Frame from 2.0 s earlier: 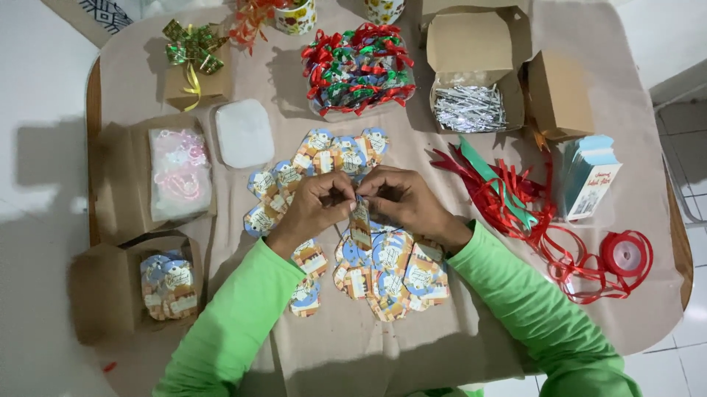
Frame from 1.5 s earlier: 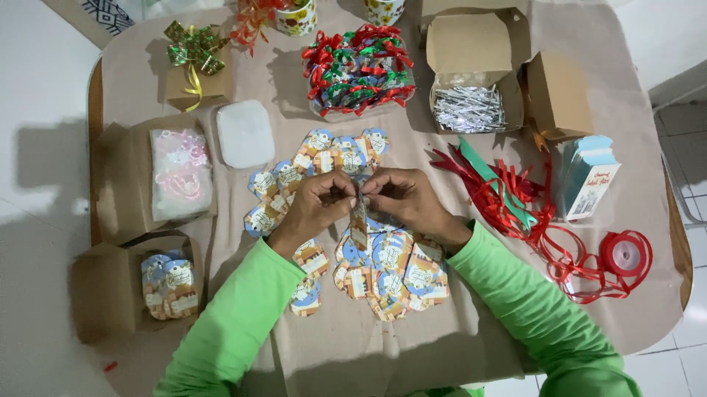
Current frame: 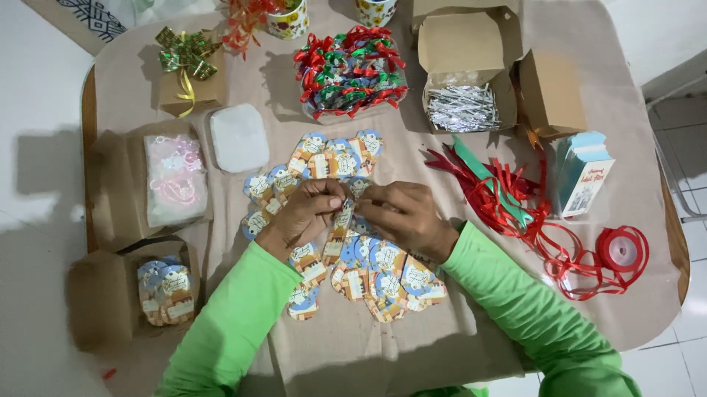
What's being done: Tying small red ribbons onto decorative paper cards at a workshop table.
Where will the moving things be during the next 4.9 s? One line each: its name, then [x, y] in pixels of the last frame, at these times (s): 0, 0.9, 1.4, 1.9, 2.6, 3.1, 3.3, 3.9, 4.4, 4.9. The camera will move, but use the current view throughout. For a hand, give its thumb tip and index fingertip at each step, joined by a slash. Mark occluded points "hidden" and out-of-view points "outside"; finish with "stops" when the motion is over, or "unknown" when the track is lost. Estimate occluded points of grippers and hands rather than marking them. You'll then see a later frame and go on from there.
printed paper card with red bow: [338, 233] [338, 235] [342, 236] [357, 226] [365, 226] [347, 223] [349, 222] [364, 215] [358, 211] [364, 213]
left hand: [344, 201]/[343, 201] [346, 203]/[345, 207] [345, 203]/[346, 207] [351, 202]/[347, 200] [354, 204]/[351, 200] [344, 196]/[346, 194] [345, 196]/[345, 194] [349, 193]/[345, 192] [348, 191]/[348, 189] [345, 197]/[353, 184]
right hand: [361, 208]/[357, 211] [356, 213]/[353, 208] [355, 211]/[351, 205] [354, 195]/[356, 197] [359, 200]/[357, 200] [352, 205]/[352, 198] [355, 202]/[353, 200] [366, 189]/[351, 181] [355, 194]/[352, 196] [354, 190]/[359, 201]

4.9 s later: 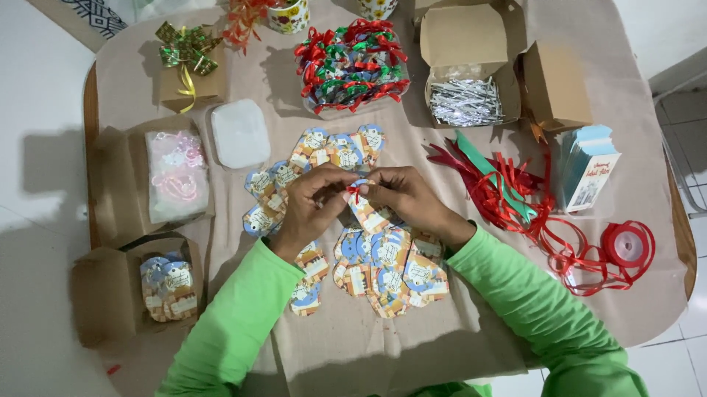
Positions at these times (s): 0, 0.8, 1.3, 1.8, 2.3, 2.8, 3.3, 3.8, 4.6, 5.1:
printed paper card with red bow: [367, 208] [362, 206] [361, 206] [370, 194] [373, 50] [355, 64] [352, 55] [349, 64] hidden hidden
left hand: [347, 193]/[355, 180] [352, 182]/[353, 179] [354, 186]/[349, 164] [351, 182]/[348, 154] [344, 173]/[350, 159] [347, 176]/[354, 164] [348, 177]/[354, 165] [345, 177]/[353, 169] [359, 187]/[363, 179] [365, 197]/[372, 189]
right hand: [356, 185]/[362, 196] [355, 188]/[349, 191] [352, 200]/[349, 199] [370, 186]/[362, 185] [407, 44]/[394, 25] [377, 46]/[360, 39] [374, 32]/[362, 33] [370, 52]/[357, 52] [508, 167]/[502, 149] [504, 213]/[514, 198]

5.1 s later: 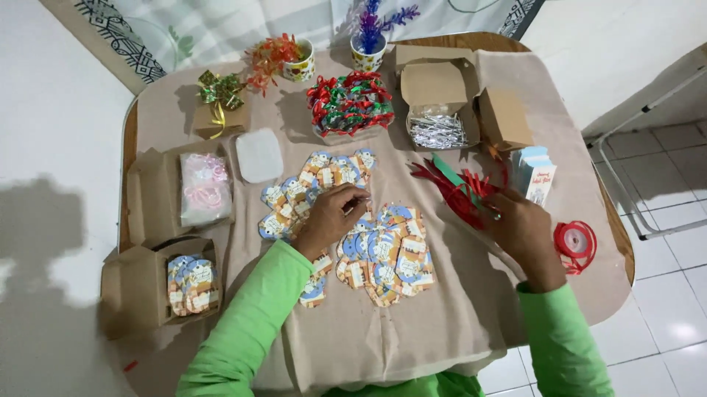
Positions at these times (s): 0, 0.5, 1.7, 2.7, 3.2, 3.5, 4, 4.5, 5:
short red ribbon piece: hidden hidden [483, 177] [391, 185] [385, 180] [386, 181] [381, 185] [375, 180] [366, 177]
green ribbon strip: [455, 179] [455, 179] [470, 186] [469, 179] stops
left hand: [365, 199]/[370, 194] [366, 199]/[370, 197] [374, 196]/[373, 180] [385, 184]/[390, 189] [385, 192]/[388, 190] [380, 193]/[383, 192] [374, 194]/[377, 195] [359, 188]/[366, 186] [352, 177]/[357, 173]
right hand: [475, 212]/[482, 200] [478, 204]/[481, 196] [504, 171]/[497, 171] [401, 179]/[392, 173] [396, 171]/[384, 171] [391, 165]/[381, 166] [392, 177]/[392, 181] [385, 188]/[381, 185] [359, 183]/[365, 180]

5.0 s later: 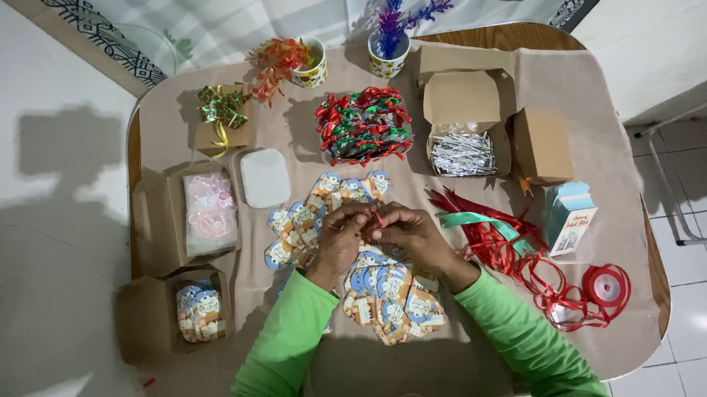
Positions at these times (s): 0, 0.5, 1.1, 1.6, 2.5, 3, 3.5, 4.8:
short red ribbon piece: [378, 219] [372, 212] [385, 210] [384, 212] [391, 224] [388, 232] stops
left hand: [364, 214]/[370, 209] [362, 210]/[368, 205] [381, 220]/[383, 212] [380, 222]/[383, 219] [393, 232]/[391, 231] [394, 238]/[391, 233] [392, 230]/[396, 224] [394, 237]/[396, 222]
right hand: [370, 232]/[376, 227] [365, 222]/[369, 219] [380, 224]/[385, 205] [385, 227]/[386, 194] [391, 220]/[392, 223] [396, 236]/[402, 234] [394, 234]/[394, 224] [399, 237]/[397, 237]

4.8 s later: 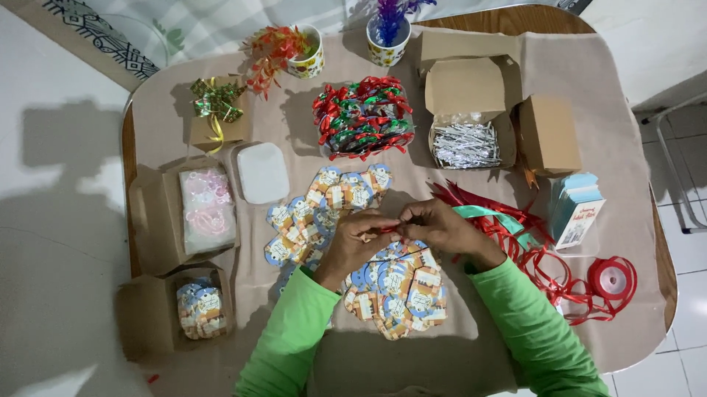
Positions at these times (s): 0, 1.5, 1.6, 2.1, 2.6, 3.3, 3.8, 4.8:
short red ribbon piece: [388, 229] [392, 223] [393, 223] [394, 224] [390, 211] [383, 206] [370, 193] [385, 210]
silver twist tie: hidden hidden hidden hidden hidden hidden [413, 182] [382, 214]
left hand: [395, 234]/[397, 219] [386, 220]/[392, 214] [388, 222]/[392, 215] [391, 225]/[393, 221] [381, 217]/[383, 216] [376, 213]/[377, 211] [361, 203]/[362, 203] [377, 214]/[378, 213]
right hand: [400, 233]/[399, 234] [396, 222]/[393, 221] [397, 223]/[394, 221] [399, 230]/[398, 223] [480, 141]/[477, 138] [471, 137]/[473, 132] [416, 191]/[409, 189] [384, 214]/[397, 206]

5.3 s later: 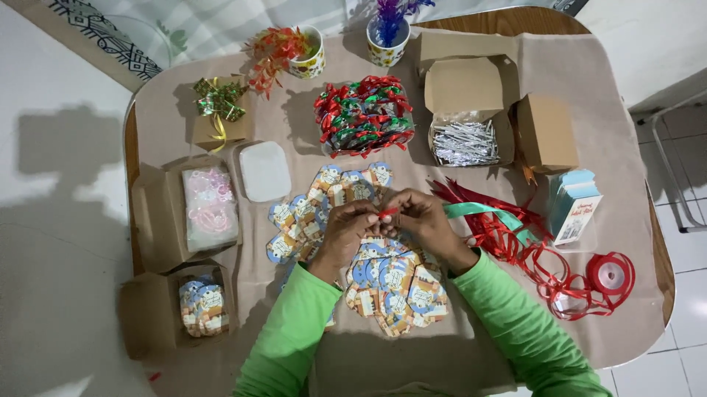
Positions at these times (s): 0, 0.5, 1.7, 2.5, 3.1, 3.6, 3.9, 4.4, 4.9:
short red ribbon piece: [386, 213] [375, 219] hidden [368, 224] [373, 229] hidden hidden hidden hidden
left hand: [377, 216]/[379, 213] [373, 212]/[379, 209] [379, 217]/[376, 214] [382, 216]/[382, 212] [392, 226]/[389, 223] [386, 225]/[386, 223] [380, 219]/[383, 219] [385, 220]/[386, 218] [373, 210]/[375, 210]
right hand: [381, 217]/[386, 207] [389, 215]/[379, 209] [384, 221]/[379, 207] [391, 220]/[394, 219] [396, 218]/[397, 223] [389, 220]/[385, 214] [390, 219]/[383, 214] [390, 218]/[391, 221] [385, 218]/[385, 213]

